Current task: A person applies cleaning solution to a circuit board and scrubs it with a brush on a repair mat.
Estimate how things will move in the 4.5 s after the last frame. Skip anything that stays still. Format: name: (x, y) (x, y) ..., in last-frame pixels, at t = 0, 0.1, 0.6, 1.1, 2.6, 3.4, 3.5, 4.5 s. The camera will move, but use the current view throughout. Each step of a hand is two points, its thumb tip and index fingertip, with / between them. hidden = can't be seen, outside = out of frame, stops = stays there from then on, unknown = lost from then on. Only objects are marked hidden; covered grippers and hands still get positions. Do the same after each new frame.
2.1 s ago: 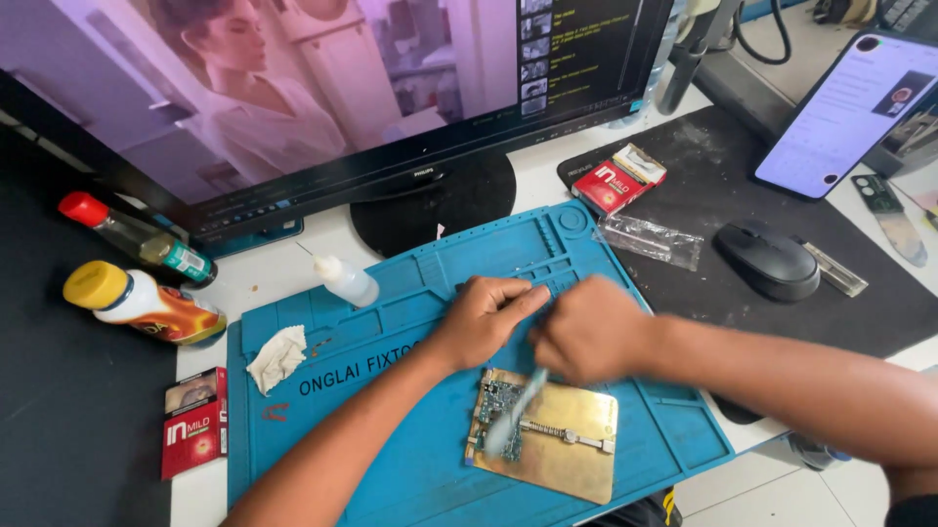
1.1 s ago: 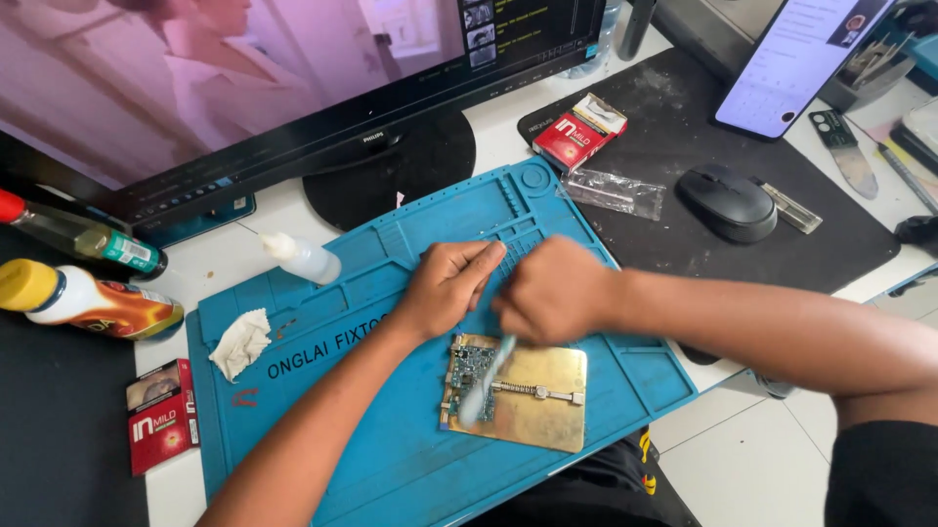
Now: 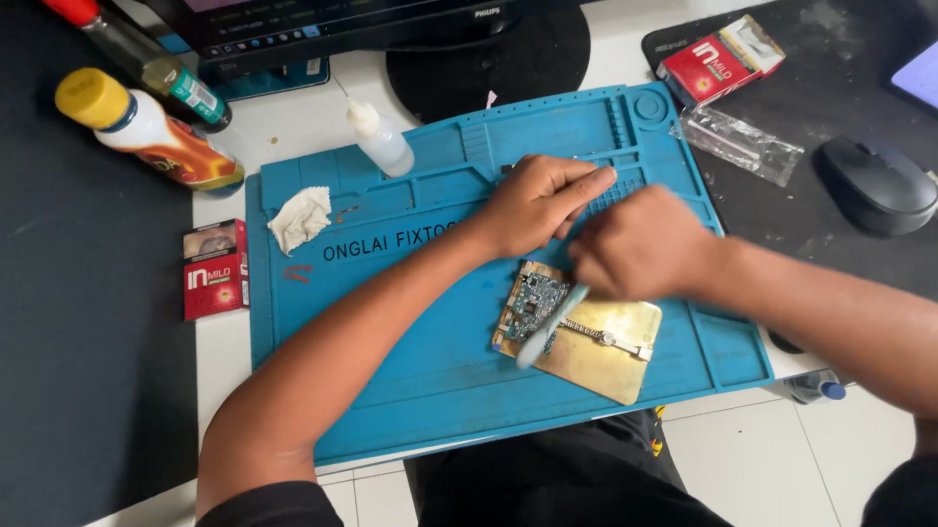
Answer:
light blue-green toothbrush: (569, 305) (598, 236) (584, 271) (589, 269) (603, 233) (602, 230) (565, 309) (603, 105)
left hand: (611, 169)/(571, 218) (610, 167)/(573, 220) (613, 175)/(574, 222) (615, 177)/(578, 227) (587, 156)/(581, 175) (597, 162)/(589, 184) (597, 162)/(589, 187) (600, 154)/(582, 124)
right hand: (581, 242)/(626, 250) (603, 199)/(651, 212) (592, 229)/(640, 236) (597, 219)/(643, 227) (602, 201)/(649, 208) (607, 190)/(651, 199) (573, 251)/(614, 256) (642, 109)/(620, 146)

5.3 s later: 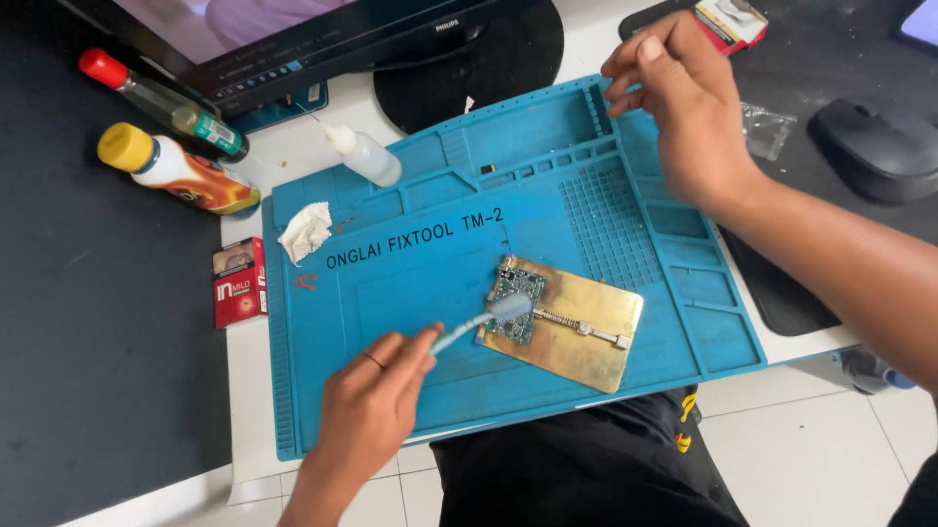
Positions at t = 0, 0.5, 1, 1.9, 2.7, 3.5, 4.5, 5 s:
light blue-green toothbrush: (453, 335) (453, 325) (476, 327) (470, 327) (468, 333) (469, 362) (564, 158) (560, 226)
left hand: (426, 355)/(435, 318) (433, 353)/(439, 318) (452, 363)/(458, 326) (449, 357)/(447, 325) (449, 364)/(449, 329) (452, 399)/(446, 365) (493, 177)/(513, 196) (510, 213)/(528, 242)
right hand: (645, 47)/(626, 68) (690, 117)/(711, 84) unknown

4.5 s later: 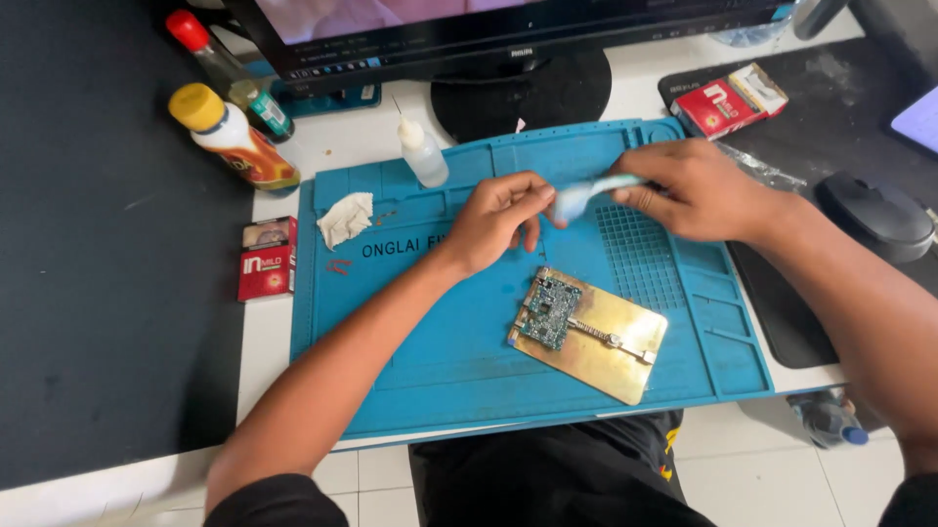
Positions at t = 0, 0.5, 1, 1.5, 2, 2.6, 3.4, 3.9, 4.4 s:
light blue-green toothbrush: (619, 181) (602, 244) (577, 290) (590, 251) (603, 240) (585, 259) (603, 246) (587, 274) (582, 271)
left hand: (550, 190)/(563, 211) (565, 224)/(573, 255) (571, 231)/(576, 248) (554, 217)/(565, 230) (556, 214)/(569, 233) (559, 222)/(566, 241) (565, 228)/(565, 244) (563, 221)/(570, 242) (564, 230)/(571, 246)
right hand: (614, 199)/(617, 195) (603, 229)/(614, 217) (571, 286)/(584, 254) (586, 245)/(592, 207) (602, 239)/(611, 195) (582, 256)/(586, 219) (606, 240)/(616, 215) (585, 253)/(607, 260) (580, 251)/(599, 256)

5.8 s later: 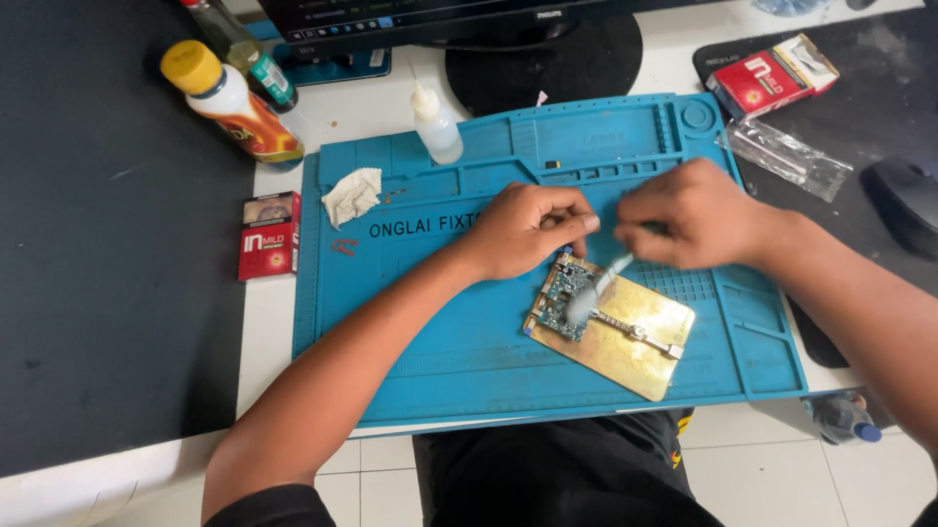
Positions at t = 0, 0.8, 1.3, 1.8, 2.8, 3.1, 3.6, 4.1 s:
light blue-green toothbrush: (620, 265) (623, 257) (641, 220) (621, 263) (613, 263) (597, 287) (625, 243) (629, 233)
right hand: (622, 231)/(653, 240) (625, 229)/(623, 223) (646, 193)/(674, 201) (623, 241)/(623, 230) (612, 236)/(614, 232) (594, 263)/(601, 252) (622, 223)/(639, 221) (629, 213)/(645, 207)

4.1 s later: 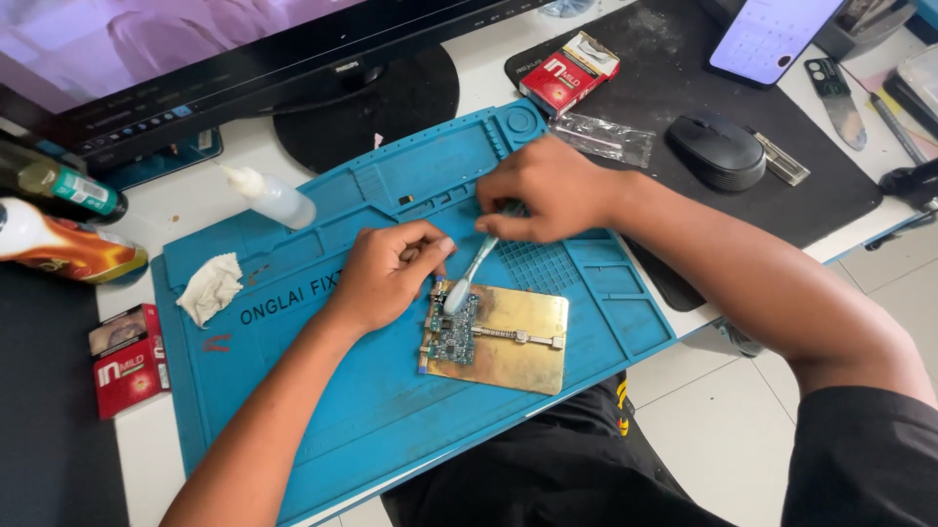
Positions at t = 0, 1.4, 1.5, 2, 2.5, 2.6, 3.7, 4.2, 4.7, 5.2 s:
light blue-green toothbrush: (487, 247) (476, 289) (492, 235) (489, 254) (483, 305) (495, 247) (489, 280) (508, 234) (490, 280) (482, 307)
right hand: (479, 230)/(494, 219) (468, 269)/(477, 257) (484, 221)/(506, 209) (479, 241)/(503, 231) (470, 285)/(489, 277) (485, 238)/(505, 230) (479, 264)/(490, 253) (497, 218)/(515, 210) (480, 264)/(494, 254) (468, 293)/(480, 282)

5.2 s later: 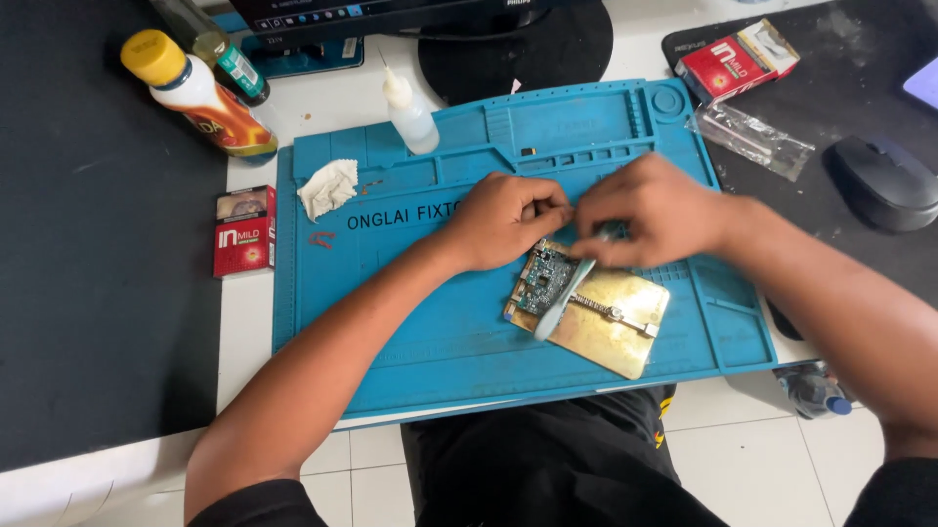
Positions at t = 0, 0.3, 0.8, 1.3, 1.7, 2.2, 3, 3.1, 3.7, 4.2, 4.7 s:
light blue-green toothbrush: (580, 272) (586, 263) (585, 255) (618, 204) (617, 205) (577, 262) (569, 278) (578, 250) (593, 223) (563, 274) (589, 216)
right hand: (572, 255)/(585, 248) (577, 245)/(594, 240) (578, 234)/(597, 230) (613, 187)/(635, 185) (613, 189)/(638, 183) (574, 243)/(597, 236) (561, 261)/(586, 255) (573, 232)/(591, 227) (594, 204)/(616, 198) (560, 257)/(577, 245) (587, 201)/(610, 197)

